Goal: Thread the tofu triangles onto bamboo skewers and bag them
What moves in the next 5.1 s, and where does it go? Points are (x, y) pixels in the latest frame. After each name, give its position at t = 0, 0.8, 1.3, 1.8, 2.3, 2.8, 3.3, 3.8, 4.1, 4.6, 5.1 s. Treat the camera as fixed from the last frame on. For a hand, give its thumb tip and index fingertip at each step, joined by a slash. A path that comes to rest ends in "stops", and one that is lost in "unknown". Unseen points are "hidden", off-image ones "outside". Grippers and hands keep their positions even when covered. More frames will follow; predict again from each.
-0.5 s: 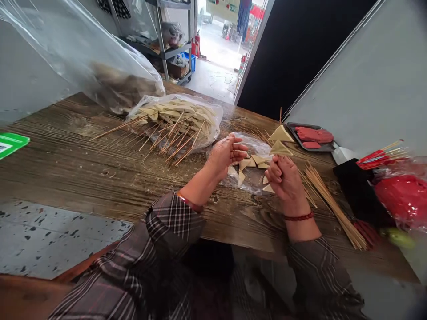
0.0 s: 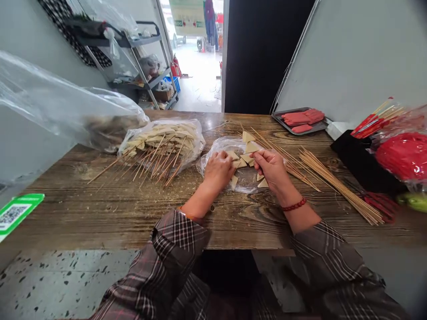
bamboo skewer with tofu triangles: (250, 144) (254, 139) (259, 137) (257, 138) (254, 141) (255, 139) (242, 162) stops
tofu triangle: hidden (237, 156) (240, 155) (240, 153) (237, 156) (241, 158) (216, 148) stops
left hand: (234, 166)/(233, 163) (233, 190)/(236, 179) (236, 167)/(238, 161) (237, 168)/(238, 164) (241, 175)/(234, 170) (238, 160)/(237, 159) (215, 146)/(214, 139) stops
right hand: (253, 153)/(251, 158) (256, 148)/(255, 155) (259, 145)/(258, 154) (257, 147)/(256, 155) (256, 149)/(253, 156) (257, 149)/(255, 156) (248, 170)/(246, 174) (250, 174)/(247, 177) stops

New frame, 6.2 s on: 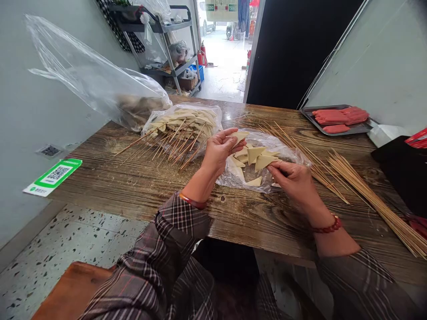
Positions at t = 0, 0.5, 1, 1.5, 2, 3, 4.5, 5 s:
bamboo skewer with tofu triangles: (260, 159) (260, 158) (258, 158) (258, 159) (258, 158) (252, 158) (250, 149) (249, 150)
left hand: (239, 137)/(238, 129) (242, 138)/(240, 129) (241, 135)/(247, 137) (242, 136)/(247, 139) (246, 136)/(251, 140) (246, 136)/(250, 139) (254, 143)/(257, 145) (252, 141)/(256, 144)
right hand: (269, 168)/(263, 171) (267, 169)/(262, 169) (266, 169)/(262, 171) (265, 169)/(262, 171) (265, 168)/(263, 172) (260, 167)/(258, 175) (261, 166)/(255, 169) (260, 167)/(255, 170)

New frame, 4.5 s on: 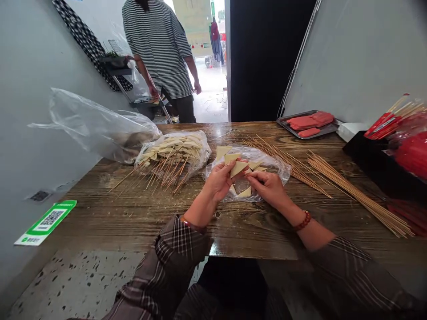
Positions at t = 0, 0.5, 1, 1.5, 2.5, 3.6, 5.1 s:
bamboo skewer with tofu triangles: (236, 164) (235, 166) (237, 168) (237, 171) (238, 171) (251, 156) (240, 172)
tofu triangle: (223, 152) (223, 154) (223, 154) (223, 157) (226, 159) (242, 142) (227, 165)
tofu triangle: (246, 192) (246, 192) (246, 192) (246, 192) (246, 192) (250, 192) (214, 155)
left hand: (237, 159)/(241, 160) (235, 158)/(240, 160) (240, 160)/(245, 164) (221, 152)/(224, 155) (226, 155)/(230, 157) (249, 198)/(249, 195) (212, 156)/(213, 153)
right hand: (248, 178)/(244, 181) (247, 180)/(244, 183) (248, 179)/(244, 183) (247, 181)/(244, 184) (248, 181)/(244, 183) (259, 169)/(254, 169) (253, 183)/(248, 182)

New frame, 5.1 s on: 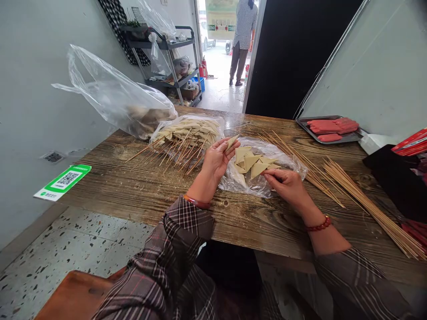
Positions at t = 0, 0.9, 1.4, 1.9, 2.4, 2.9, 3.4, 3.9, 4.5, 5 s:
bamboo skewer with tofu triangles: (254, 164) (253, 163) (252, 162) (251, 163) (250, 163) (251, 158) (246, 158) (248, 158) (246, 159) (251, 158)
left hand: (228, 143)/(230, 140) (237, 143)/(236, 141) (231, 137)/(238, 140) (237, 141)/(241, 144) (239, 141)/(242, 144) (230, 136)/(244, 142) (248, 150)/(250, 148) (250, 151)/(249, 147) (233, 141)/(238, 141) (234, 141)/(237, 143)

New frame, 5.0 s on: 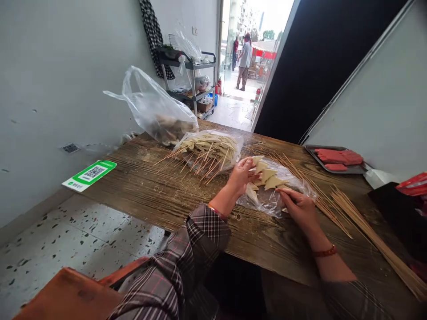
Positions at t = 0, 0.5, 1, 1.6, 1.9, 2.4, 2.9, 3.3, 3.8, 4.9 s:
bamboo skewer with tofu triangles: (267, 176) (264, 142) (213, 130) (201, 147) (198, 148) (191, 142) (187, 138) hidden hidden hidden
tofu triangle: (261, 167) (256, 133) (208, 122) (194, 140) hidden hidden hidden hidden hidden hidden
tofu triangle: (256, 160) (251, 123) (201, 115) (189, 135) hidden hidden hidden hidden hidden hidden
left hand: (253, 158)/(255, 160) (270, 178)/(273, 180) (194, 135)/(193, 129) (188, 128)/(188, 132) (187, 124)/(188, 128) (188, 127)/(189, 127) (186, 133)/(187, 128) (179, 122)/(178, 116) (274, 165)/(270, 163) (261, 176)/(260, 178)
right hand: (280, 193)/(275, 190) (275, 164)/(273, 164) (222, 149)/(225, 152) (210, 156)/(211, 161) (202, 153)/(204, 159) (184, 149)/(183, 153) (173, 155)/(171, 157) (266, 151)/(262, 152) (331, 181)/(325, 182) (320, 194)/(321, 198)

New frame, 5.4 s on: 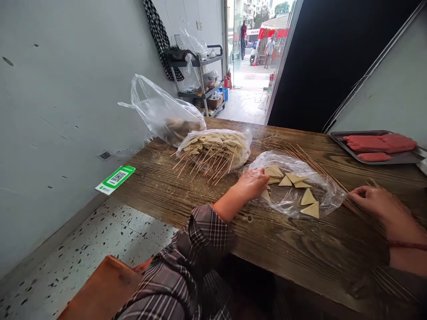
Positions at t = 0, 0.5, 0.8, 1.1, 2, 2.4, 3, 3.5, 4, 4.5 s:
tofu triangle: hidden hidden (263, 180) (271, 171) (280, 164) (277, 170) (273, 177) (277, 174) (272, 164) (273, 167)
bare bamboo skewer: hidden hidden hidden (337, 185) (335, 178) (352, 158) (328, 183) (303, 182) (290, 184) (290, 186)
left hand: (265, 185)/(265, 185) (258, 179)/(260, 183) (260, 178)/(260, 180) (279, 173)/(271, 173) (284, 168)/(277, 166) unknown

